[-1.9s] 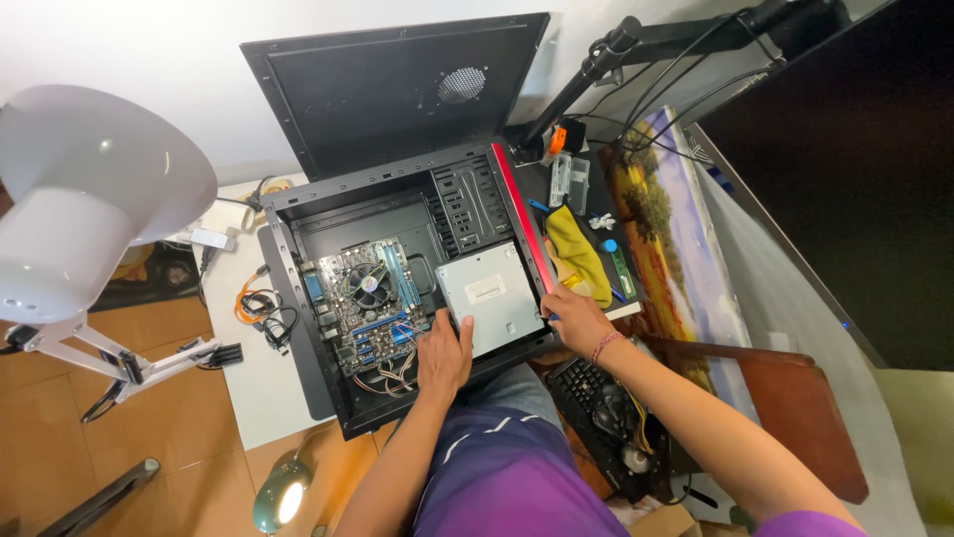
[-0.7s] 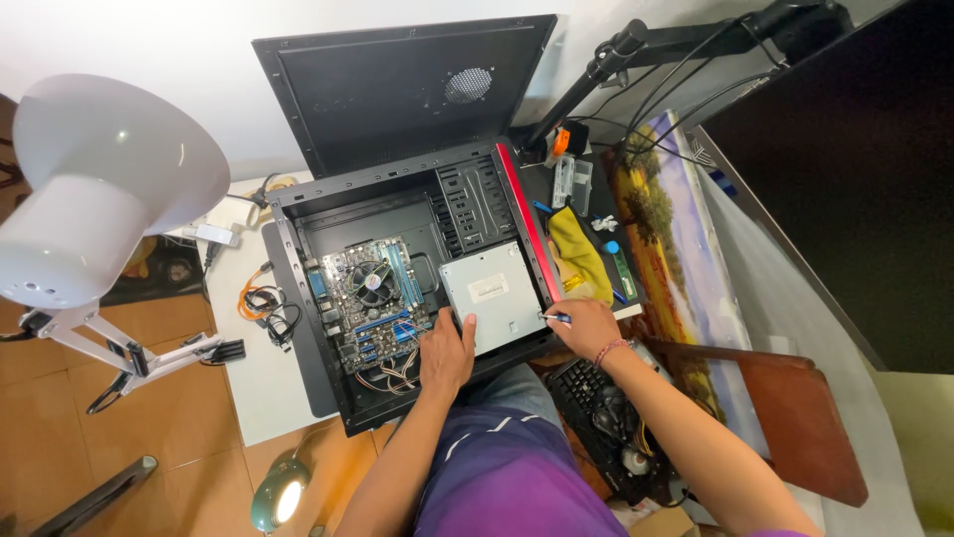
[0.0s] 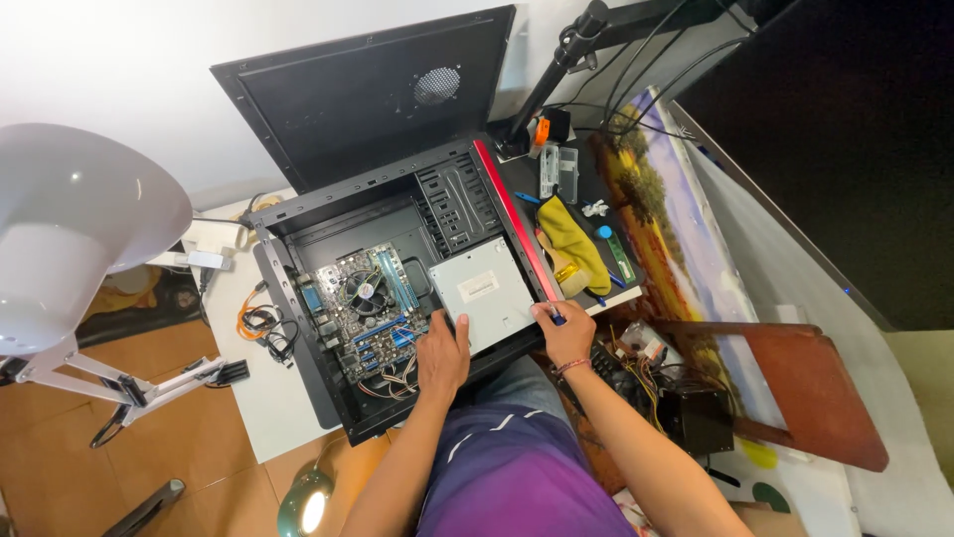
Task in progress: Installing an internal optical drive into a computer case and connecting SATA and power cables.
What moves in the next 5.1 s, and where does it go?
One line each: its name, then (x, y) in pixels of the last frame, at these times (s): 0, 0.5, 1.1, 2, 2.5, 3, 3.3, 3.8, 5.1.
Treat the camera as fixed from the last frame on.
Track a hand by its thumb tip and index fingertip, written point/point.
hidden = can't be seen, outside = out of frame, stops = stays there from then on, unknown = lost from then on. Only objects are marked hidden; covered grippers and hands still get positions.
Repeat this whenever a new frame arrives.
blue-handled screwdriver: (553, 313) (558, 315) (566, 309) (590, 254) (588, 197) (574, 177) (579, 173) (575, 197) (539, 272)
left hand: (463, 317)/(448, 318) (462, 320)/(446, 318) (464, 313)/(449, 310) (466, 302)/(446, 298) (470, 300)/(446, 290) (473, 306)/(446, 298) (474, 306)/(446, 299) (468, 304)/(451, 301) (450, 324)/(447, 329)
right hand: (536, 309)/(542, 306) (545, 305)/(550, 303) (551, 301)/(558, 296) (571, 251)/(566, 253) (576, 197)/(573, 189) (567, 178)/(569, 157) (571, 175)/(572, 157) (570, 199)/(564, 182) (529, 273)/(527, 262)

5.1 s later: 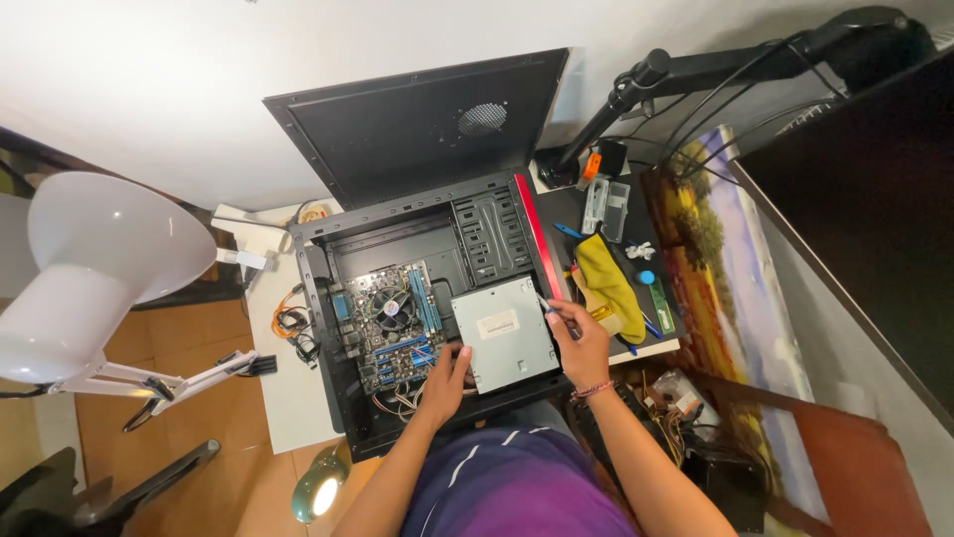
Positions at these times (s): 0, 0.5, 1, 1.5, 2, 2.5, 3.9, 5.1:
silver optical drive: (504, 333) (502, 332) (500, 333) (500, 332) (499, 332) (496, 327) (495, 290) (487, 309)
blue-handled screwdriver: (560, 318) (512, 372) (494, 380) (480, 391) (506, 378) (534, 328) (526, 275) (495, 366)
left hand: (466, 350)/(465, 352) (472, 361)/(467, 347) (470, 362)/(465, 348) (470, 361)/(463, 348) (470, 354)/(464, 347) (475, 353)/(464, 336) (473, 318)/(461, 306) (469, 349)/(465, 334)
right hand: (550, 318)/(551, 304) (498, 377)/(501, 369) (483, 387)/(486, 376) (472, 398)/(471, 390) (493, 385)/(496, 377) (522, 336)/(528, 325) (517, 285)/(519, 274) (491, 371)/(485, 359)

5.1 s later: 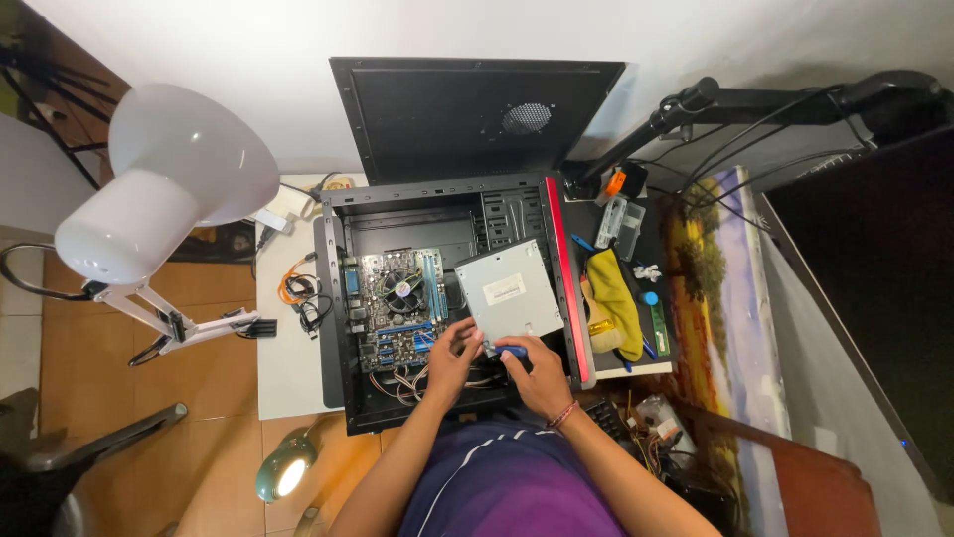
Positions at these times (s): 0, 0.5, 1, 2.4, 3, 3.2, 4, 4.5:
blue-handled screwdriver: (510, 351) (511, 352) (500, 360) (499, 349) (461, 351) (457, 348) (471, 360) (476, 358)
left hand: (480, 334)/(476, 320) (482, 334)/(479, 322) (485, 335)/(478, 321) (494, 381)/(489, 347) (469, 358)/(465, 342) (465, 354)/(461, 341) (479, 362)/(469, 351) (483, 360)/(470, 354)
right hand: (505, 354)/(500, 343) (508, 354)/(502, 344) (495, 365)/(491, 350) (504, 353)/(514, 318) (491, 344)/(489, 336) (491, 342)/(486, 335) (520, 362)/(469, 268) (517, 356)/(470, 268)

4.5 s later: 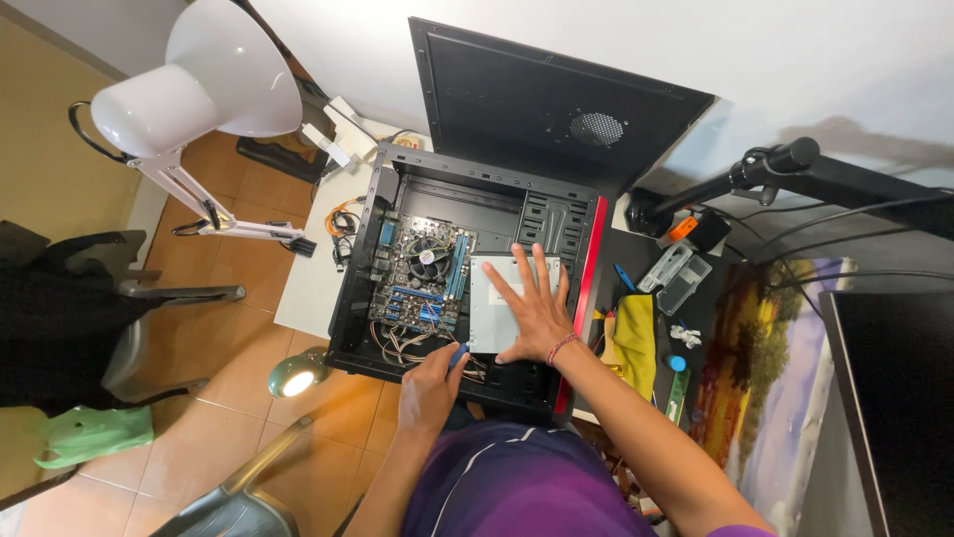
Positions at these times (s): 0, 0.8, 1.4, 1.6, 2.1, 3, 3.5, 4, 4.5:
left hand: (464, 356)/(455, 346) (472, 355)/(457, 367) stops

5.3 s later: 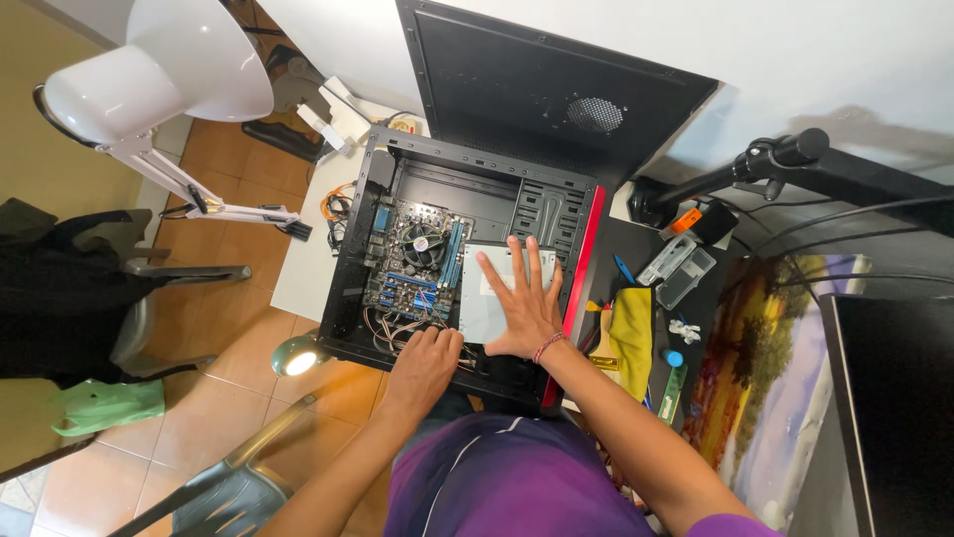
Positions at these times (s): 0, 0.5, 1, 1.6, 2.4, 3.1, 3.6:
left hand: (448, 353)/(449, 349) (441, 357)/(446, 332) (462, 337)/(443, 350) (452, 337)/(447, 330) (463, 330)/(448, 335) (461, 329)/(444, 336) (458, 338)/(453, 331)

